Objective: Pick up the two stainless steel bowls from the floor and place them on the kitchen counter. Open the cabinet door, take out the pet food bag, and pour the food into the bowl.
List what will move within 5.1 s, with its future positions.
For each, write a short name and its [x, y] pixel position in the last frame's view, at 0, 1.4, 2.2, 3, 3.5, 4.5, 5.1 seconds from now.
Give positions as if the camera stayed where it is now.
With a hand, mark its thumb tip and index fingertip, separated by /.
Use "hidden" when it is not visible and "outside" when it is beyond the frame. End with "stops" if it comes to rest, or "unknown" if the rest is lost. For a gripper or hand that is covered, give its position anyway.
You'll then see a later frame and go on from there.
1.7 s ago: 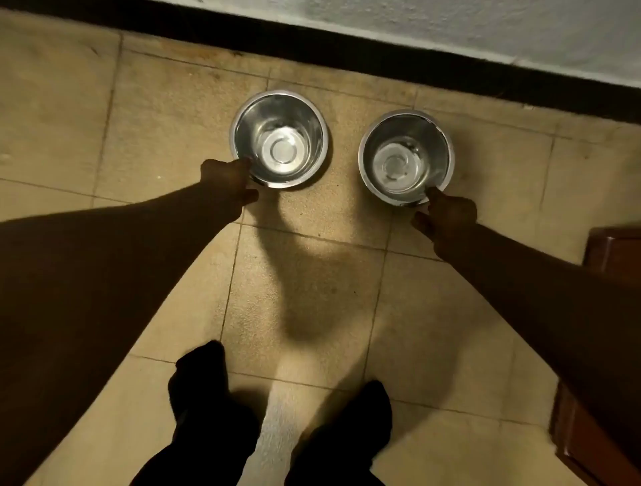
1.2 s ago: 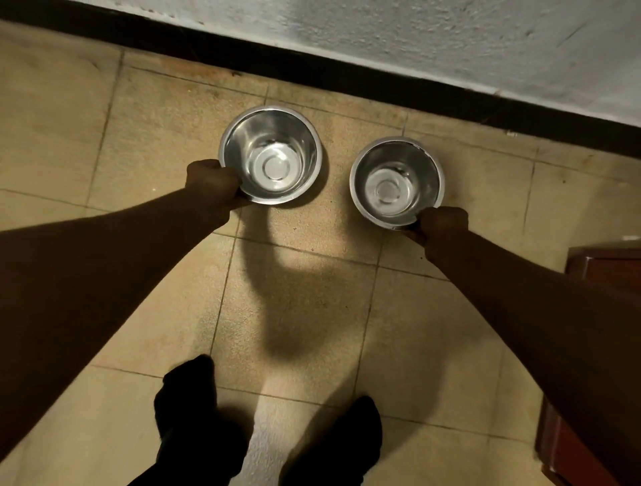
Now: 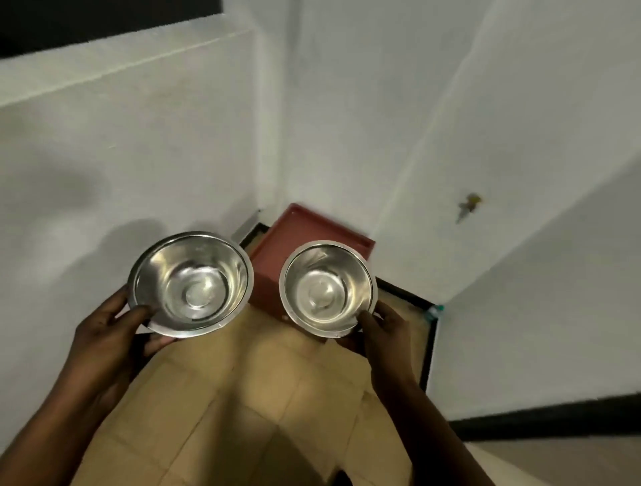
stainless steel bowl: [190, 285] outside outside outside stops
stainless steel bowl: [327, 289] outside outside outside stops
left hand: [165, 311]/[166, 280] outside outside outside outside outside unknown
right hand: [368, 321]/[362, 308] outside outside outside outside unknown

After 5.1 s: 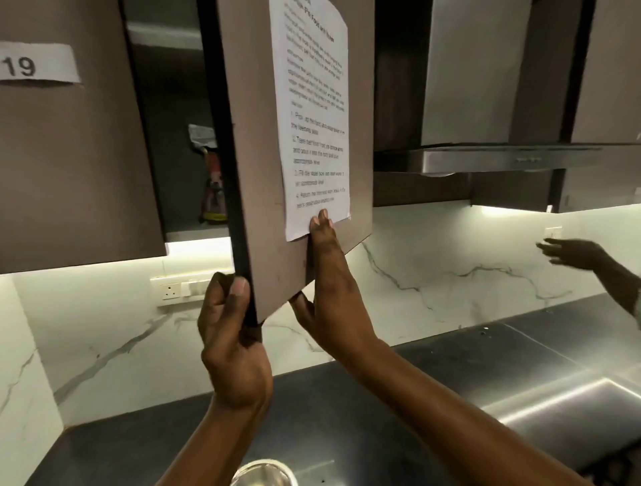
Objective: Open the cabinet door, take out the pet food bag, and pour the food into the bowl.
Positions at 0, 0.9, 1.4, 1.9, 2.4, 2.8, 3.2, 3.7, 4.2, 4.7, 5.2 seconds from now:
brown cabinet door with instruction sheet: [295, 140] [545, 144] [356, 145] stops
red pet food bag: [210, 175] [210, 175] [210, 175] [210, 175] [236, 175] [234, 178] [222, 212] [220, 385] [213, 473] [209, 479] [206, 480]
left hand: [248, 282]/[250, 266] [577, 252]/[538, 193] [367, 253]/[345, 219] [208, 235]/[194, 213] [241, 177]/[218, 168] [239, 185]/[222, 177] [227, 226]/[202, 202] [220, 427]/[191, 412] outside outside outside
right hand: [286, 283]/[323, 220] [517, 276]/[469, 272] [369, 298]/[375, 270] [254, 222]/[276, 185] [246, 209]/[251, 184] [244, 212]/[248, 186] [237, 243]/[237, 203] [234, 439]/[234, 392] outside/[223, 440] outside/[223, 445] outside/[218, 448]

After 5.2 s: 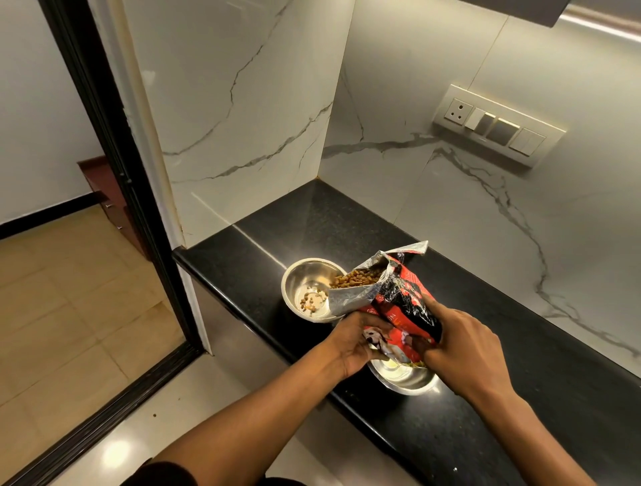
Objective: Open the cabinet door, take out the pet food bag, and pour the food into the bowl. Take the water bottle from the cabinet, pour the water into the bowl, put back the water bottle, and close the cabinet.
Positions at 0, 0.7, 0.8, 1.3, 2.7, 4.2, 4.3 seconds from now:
red pet food bag: [389, 301] [389, 299] [389, 300] [388, 298] [513, 233] outside outside
left hand: [393, 332]/[395, 326] [395, 334]/[397, 328] [395, 334]/[397, 328] [394, 333]/[398, 327] [552, 221]/[570, 168] outside outside
right hand: [415, 346]/[417, 292] [414, 343]/[418, 292] [415, 343]/[419, 292] [410, 340]/[418, 289] [504, 269]/[542, 241] outside outside

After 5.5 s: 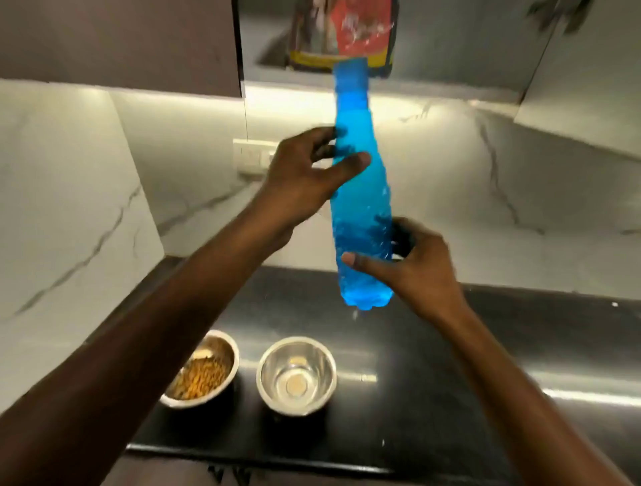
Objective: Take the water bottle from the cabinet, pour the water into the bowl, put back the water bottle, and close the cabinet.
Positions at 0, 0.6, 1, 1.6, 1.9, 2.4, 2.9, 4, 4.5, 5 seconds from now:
blue plastic water bottle: [361, 195] [354, 419] [366, 445] [374, 446] [376, 446] [379, 447] [380, 449] [363, 430] [354, 280] outside
left hand: [357, 170]/[344, 149] [330, 378]/[327, 376] [336, 400]/[333, 401] [339, 401]/[336, 403] [342, 402]/[339, 405] [343, 402]/[342, 405] [344, 403]/[342, 406] [339, 380]/[329, 375] [353, 263]/[340, 237] outside
right hand: [344, 269]/[364, 238] [360, 465]/[364, 431] outside/[377, 453] [376, 482]/[383, 451] [379, 482]/[387, 452] [382, 482]/[389, 452] [384, 485]/[390, 452] [373, 475]/[372, 436] [351, 333]/[359, 291] [434, 8]/outside

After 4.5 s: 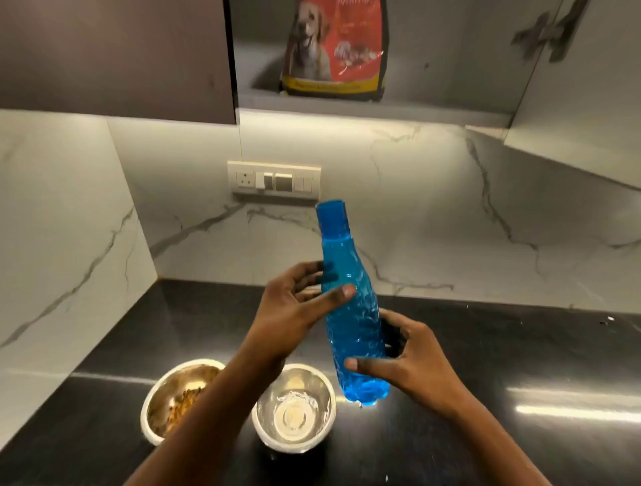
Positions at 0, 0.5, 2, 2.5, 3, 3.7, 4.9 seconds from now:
brown cabinet door with instruction sheet: [586, 90] [586, 90] [586, 90] [586, 90] outside outside outside
blue plastic water bottle: [353, 311] outside outside outside outside hidden hidden
left hand: [351, 295]/[336, 266] outside outside unknown
right hand: [351, 366]/[358, 320] [422, 51]/[462, 26] outside unknown

